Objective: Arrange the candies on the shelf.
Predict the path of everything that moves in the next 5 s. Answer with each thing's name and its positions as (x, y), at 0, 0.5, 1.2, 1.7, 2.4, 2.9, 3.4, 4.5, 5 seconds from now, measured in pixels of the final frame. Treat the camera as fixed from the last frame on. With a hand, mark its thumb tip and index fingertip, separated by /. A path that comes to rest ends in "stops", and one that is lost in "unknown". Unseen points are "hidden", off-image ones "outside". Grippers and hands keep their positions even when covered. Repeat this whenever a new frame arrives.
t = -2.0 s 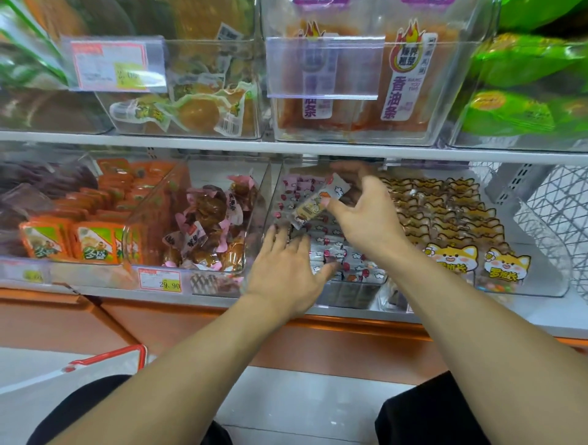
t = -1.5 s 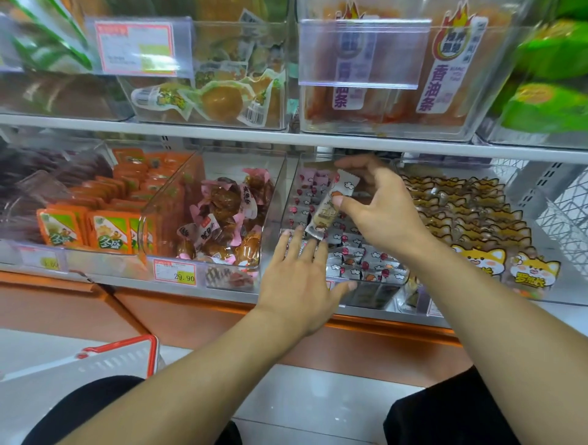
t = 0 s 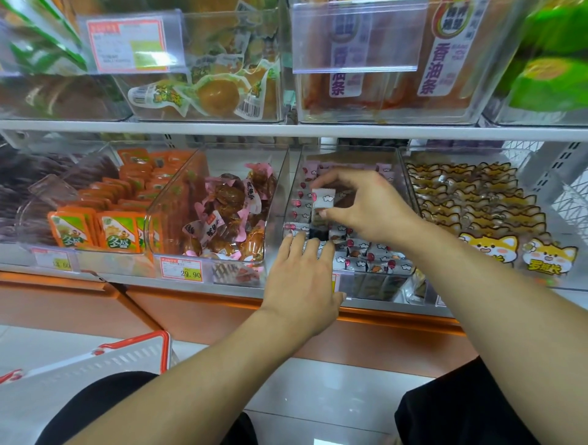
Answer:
small wrapped candy bar: (322, 207) (323, 224) (325, 213) (323, 216) (319, 225) hidden hidden hidden hidden
small wrapped candy bar: hidden hidden hidden hidden hidden (336, 229) (357, 191) (347, 219) (344, 222)
left hand: (351, 283)/(331, 232) (349, 282)/(329, 235) (348, 279)/(328, 238) (347, 283)/(328, 241) (347, 281)/(331, 231) (362, 288)/(329, 225) (337, 229)/(317, 189) (319, 200)/(330, 215) (338, 239)/(331, 214)
right hand: (318, 212)/(311, 188) (327, 226)/(312, 216) (319, 198)/(324, 206) (314, 193)/(324, 220) (319, 225)/(318, 201) (335, 229)/(342, 227) (380, 168)/(380, 171) (374, 211)/(364, 209) (370, 211)/(356, 217)

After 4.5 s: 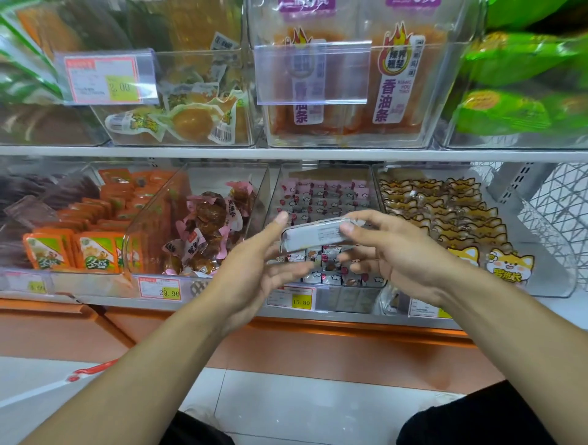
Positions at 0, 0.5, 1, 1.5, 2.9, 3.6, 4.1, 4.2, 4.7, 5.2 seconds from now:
small wrapped candy bar: (318, 235) (316, 238) (318, 235) (335, 213) hidden hidden hidden hidden hidden hidden
small wrapped candy bar: hidden hidden hidden hidden (332, 243) (331, 216) (320, 232) (321, 236) (320, 231) (323, 237)
left hand: (289, 218)/(303, 231) (309, 255)/(303, 231) (309, 247)/(297, 230) (331, 252)/(313, 228) (344, 284)/(323, 240) (310, 228)/(301, 220) (296, 233)/(293, 223) (301, 241)/(298, 224) (296, 235)/(297, 227) (296, 225)/(306, 234)
right hand: (341, 227)/(335, 225) (340, 227)/(329, 233) (341, 233)/(340, 222) (336, 214)/(344, 198) (331, 242)/(332, 242) (366, 208)/(362, 208) (345, 211)/(333, 222) (338, 226)/(328, 232) (335, 237)/(333, 212) (333, 246)/(328, 220)

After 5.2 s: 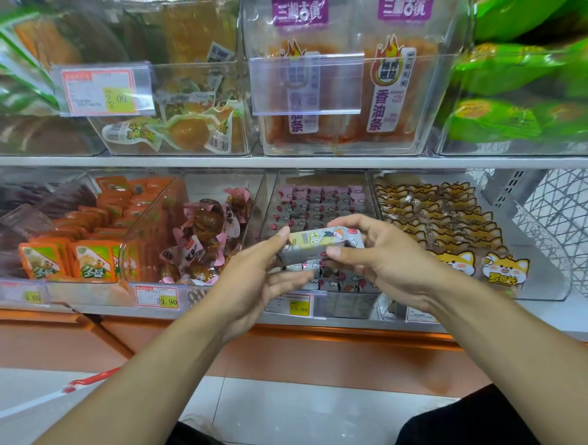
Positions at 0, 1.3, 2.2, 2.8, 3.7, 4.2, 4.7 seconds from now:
small wrapped candy bar: hidden hidden (362, 205) (319, 231) (318, 246) (326, 246) (356, 209)
left hand: (293, 233)/(303, 241) (335, 292)/(320, 254) (334, 286)/(316, 246) (299, 238)/(297, 235) (300, 247)/(297, 237) (300, 236)/(309, 244) (289, 242)/(280, 231)
right hand: (330, 253)/(325, 227) (329, 242)/(328, 224) (379, 190)/(379, 192) (354, 226)/(346, 225) (336, 242)/(330, 229) (335, 254)/(326, 233) (366, 210)/(377, 195)

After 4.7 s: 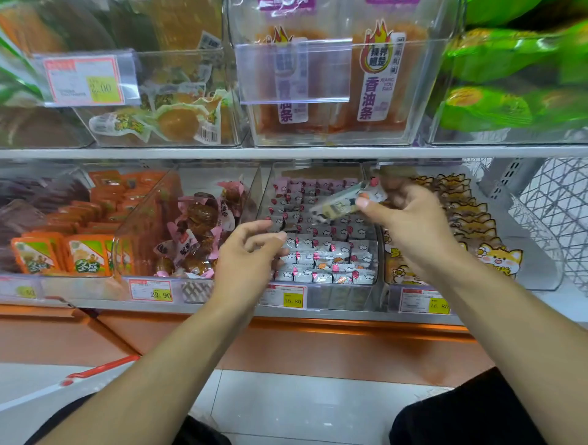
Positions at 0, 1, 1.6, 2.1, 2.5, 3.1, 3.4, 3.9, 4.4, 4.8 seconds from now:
small wrapped candy bar: hidden hidden (360, 225) (328, 218) (314, 225) (320, 236) (320, 238) (326, 230) (363, 233) hidden
left hand: (282, 234)/(273, 223) (343, 287)/(332, 243) (356, 295)/(344, 239) (304, 227)/(301, 222) (291, 230)/(289, 226) (291, 226)/(301, 233) (300, 236)/(302, 223) (306, 242)/(302, 231) (349, 278)/(338, 237) (362, 285)/(348, 232)
right hand: (358, 201)/(370, 186) (363, 225)/(344, 218) (374, 202)/(367, 203) (362, 212)/(357, 211) (336, 208)/(327, 224) (327, 253)/(321, 223) (336, 217)/(325, 235) (338, 232)/(341, 213) (361, 237)/(352, 220) (356, 243)/(352, 234)

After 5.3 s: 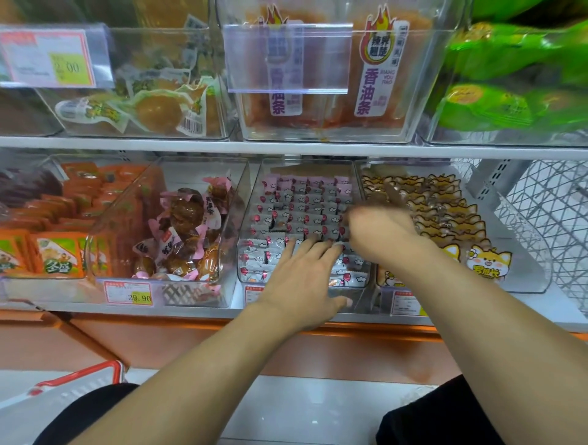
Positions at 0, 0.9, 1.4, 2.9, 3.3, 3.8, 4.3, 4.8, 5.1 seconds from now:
small wrapped candy bar: hidden (323, 214) (309, 228) (311, 232) (366, 199) hidden hidden hidden hidden
small wrapped candy bar: hidden hidden hidden hidden hidden hidden hidden (333, 210) (312, 223)
left hand: (354, 295)/(342, 235) (292, 220)/(293, 217) (279, 232)/(281, 224) (289, 247)/(285, 226) (291, 246)/(288, 232) (333, 279)/(322, 245) (350, 275)/(334, 247) (293, 221)/(288, 214) (271, 223)/(276, 227)
right hand: (359, 227)/(352, 227) (359, 209)/(352, 207) (324, 215)/(312, 229) (328, 227)/(327, 219) (367, 196)/(373, 186) (363, 227)/(355, 225) (337, 221)/(334, 216) (367, 193)/(365, 196) (342, 220)/(334, 219)

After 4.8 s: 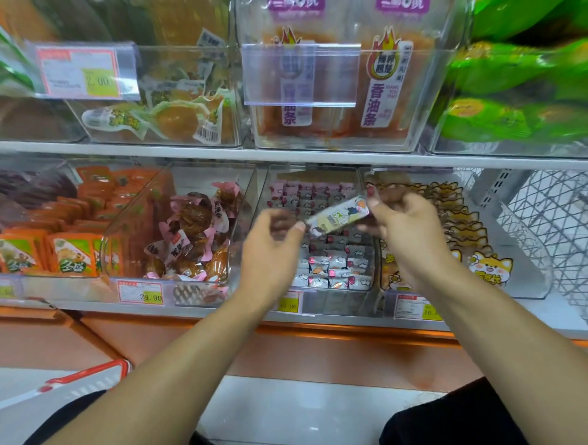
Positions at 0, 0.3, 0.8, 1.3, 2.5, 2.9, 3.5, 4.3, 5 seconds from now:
small wrapped candy bar: (339, 215) (318, 227) (309, 237) (305, 239) (341, 218) hidden hidden hidden hidden
small wrapped candy bar: hidden hidden hidden hidden hidden hidden (324, 220) (314, 229) (314, 241)
left hand: (300, 225)/(296, 218) (279, 226)/(283, 231) (275, 227)/(275, 231) (293, 240)/(286, 230) (340, 264)/(316, 231) (340, 273)/(315, 243) (337, 280)/(316, 241) (290, 226)/(294, 227) (294, 241)/(296, 234)
right hand: (371, 199)/(369, 202) (347, 224)/(339, 224) (330, 226)/(329, 230) (328, 239)/(328, 221) (340, 225)/(341, 203) (351, 241)/(341, 238) (339, 199)/(335, 196) (341, 218)/(331, 222) (325, 253)/(326, 221)

